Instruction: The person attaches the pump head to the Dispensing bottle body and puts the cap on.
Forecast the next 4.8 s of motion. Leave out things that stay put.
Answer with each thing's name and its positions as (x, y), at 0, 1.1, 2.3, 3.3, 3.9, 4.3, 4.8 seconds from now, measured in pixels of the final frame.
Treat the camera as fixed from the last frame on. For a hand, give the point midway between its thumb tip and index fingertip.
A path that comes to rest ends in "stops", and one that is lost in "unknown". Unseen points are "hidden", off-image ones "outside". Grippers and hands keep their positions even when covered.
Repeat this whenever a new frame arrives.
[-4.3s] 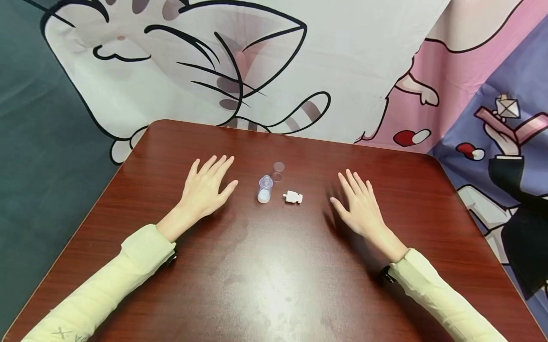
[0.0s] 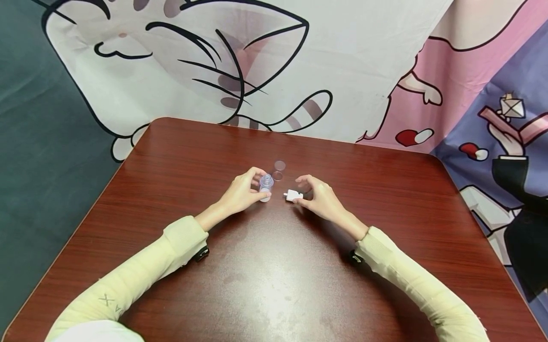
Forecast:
white pump head: (294, 196) (293, 196) (294, 196) (294, 193) (295, 190) (296, 189) (295, 183)

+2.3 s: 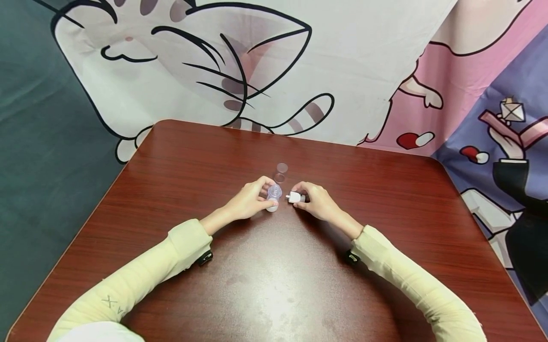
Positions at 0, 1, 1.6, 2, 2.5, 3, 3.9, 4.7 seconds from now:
white pump head: (296, 198) (296, 195) (297, 192) (299, 190) (298, 184) (296, 178) (288, 176) (285, 178)
right hand: (292, 199) (293, 196) (296, 194) (295, 193) (294, 185) (295, 176) (287, 174) (283, 175)

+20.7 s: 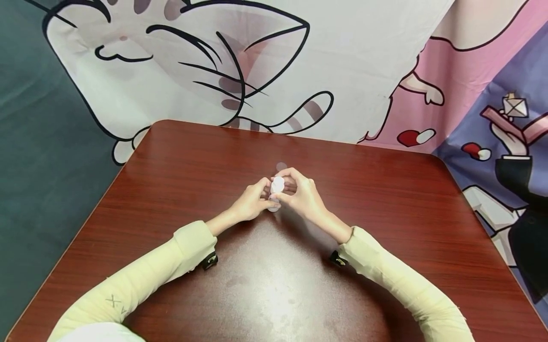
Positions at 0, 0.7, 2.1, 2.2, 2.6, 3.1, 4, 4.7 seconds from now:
right hand: (273, 188) (280, 182) (285, 165) stops

